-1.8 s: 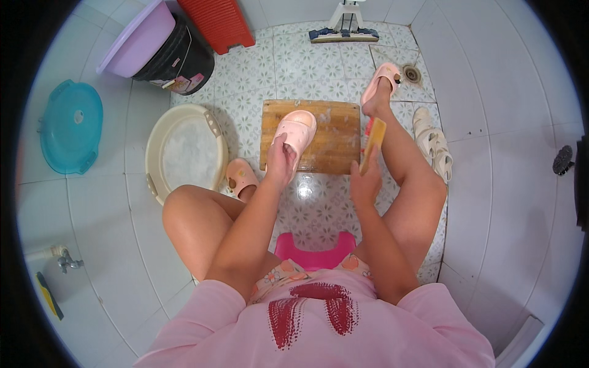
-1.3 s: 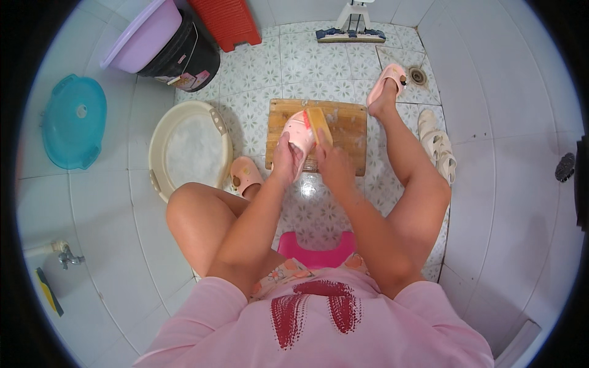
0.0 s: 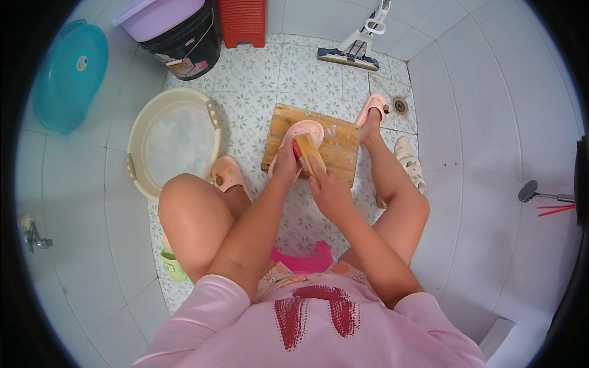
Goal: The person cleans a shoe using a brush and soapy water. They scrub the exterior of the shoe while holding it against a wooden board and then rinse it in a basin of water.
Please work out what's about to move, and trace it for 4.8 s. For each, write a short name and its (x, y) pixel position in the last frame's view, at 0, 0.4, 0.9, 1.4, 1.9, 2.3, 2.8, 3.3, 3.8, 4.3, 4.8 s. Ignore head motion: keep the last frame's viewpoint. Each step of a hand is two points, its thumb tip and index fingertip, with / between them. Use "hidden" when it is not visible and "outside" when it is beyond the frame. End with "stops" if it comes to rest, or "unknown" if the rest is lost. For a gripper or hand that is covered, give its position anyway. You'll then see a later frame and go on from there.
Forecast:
wooden scrub brush with red bristles: (310, 156) (327, 139) (319, 176) (307, 173) (309, 176) (311, 173) (320, 162) (323, 154) (324, 138) (317, 151) (320, 158)
left hand: (289, 134)/(303, 134) (302, 138)/(307, 138) (307, 146)/(297, 150) (303, 141)/(299, 155) (297, 136)/(296, 157) (290, 136)/(296, 154) (290, 135)/(298, 155) (290, 134)/(299, 148) (292, 134)/(296, 151) (285, 131)/(295, 147) (290, 134)/(302, 134)
right hand: (314, 178)/(315, 155) (323, 158)/(333, 137) (312, 194)/(320, 176) (294, 203)/(315, 175) (296, 208)/(315, 179) (301, 208)/(315, 179) (312, 191)/(330, 166) (315, 187)/(330, 155) (316, 165)/(329, 140) (310, 170)/(319, 155) (316, 184)/(322, 166)

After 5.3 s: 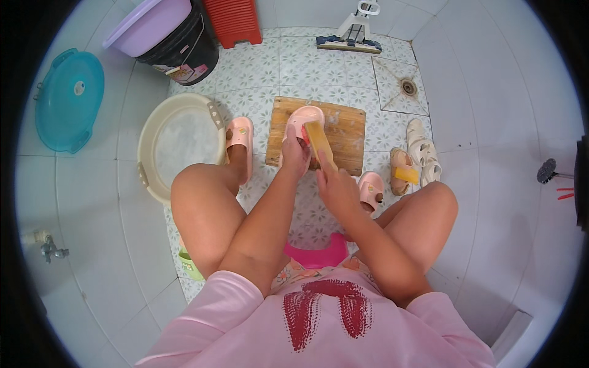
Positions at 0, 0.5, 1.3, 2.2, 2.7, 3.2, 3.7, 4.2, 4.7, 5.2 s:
pink slide sandal: (300, 132) (301, 132) (300, 135) (299, 134) (295, 135) (302, 133) (301, 134) (300, 133) (310, 145) (313, 146)
wooden scrub brush with red bristles: (319, 145) (318, 145) (323, 125) (320, 125) (316, 124) (327, 126) (311, 174) (328, 125) (333, 156) (338, 138)
left hand: (289, 126)/(302, 127) (290, 126)/(307, 124) (286, 124)/(302, 124) (288, 124)/(304, 125) (281, 126)/(299, 127) (298, 119)/(305, 124) (291, 122)/(299, 125) (303, 127)/(304, 130) (323, 151)/(322, 142) (327, 152)/(322, 138)
right hand: (321, 172)/(324, 152) (322, 173)/(323, 152) (325, 148)/(326, 131) (319, 148)/(323, 128) (315, 145)/(319, 127) (326, 152)/(331, 132) (300, 198)/(308, 193) (327, 147)/(336, 142) (338, 184)/(339, 165) (340, 165)/(345, 143)

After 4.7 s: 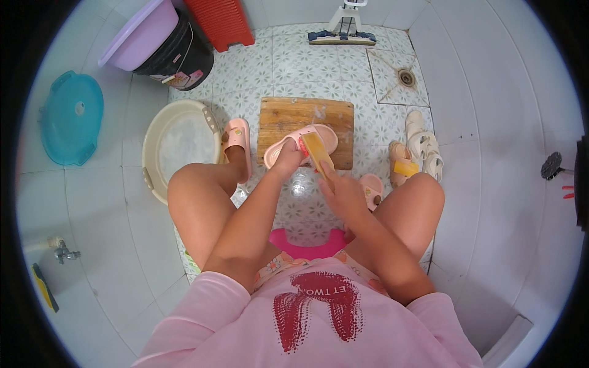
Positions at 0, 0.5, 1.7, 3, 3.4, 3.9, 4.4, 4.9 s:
pink slide sandal: (298, 144) (303, 145) (303, 146) (307, 145) (309, 145) (306, 145) (303, 139) (302, 132)
wooden scrub brush with red bristles: (318, 155) (323, 136) (312, 139) (320, 116) (327, 134) (323, 135) (333, 133) (331, 148)
left hand: (312, 150)/(311, 141) (316, 151)/(311, 136) (322, 155)/(323, 140) (315, 154)/(314, 137) (322, 156)/(322, 139) (319, 156)/(320, 142) (311, 155)/(308, 144) (308, 145)/(306, 132)
right hand: (323, 183)/(326, 164) (327, 163)/(331, 141) (321, 162)/(319, 145) (326, 133)/(325, 118) (326, 157)/(330, 137) (322, 161)/(327, 141) (337, 157)/(341, 139) (339, 181)/(345, 146)

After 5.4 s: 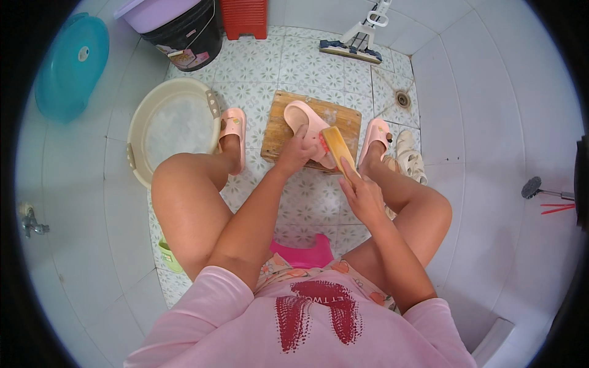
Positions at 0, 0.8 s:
wooden scrub brush with red bristles: (340, 153) (317, 122)
right hand: (343, 182)/(345, 159) (318, 146)/(321, 127)

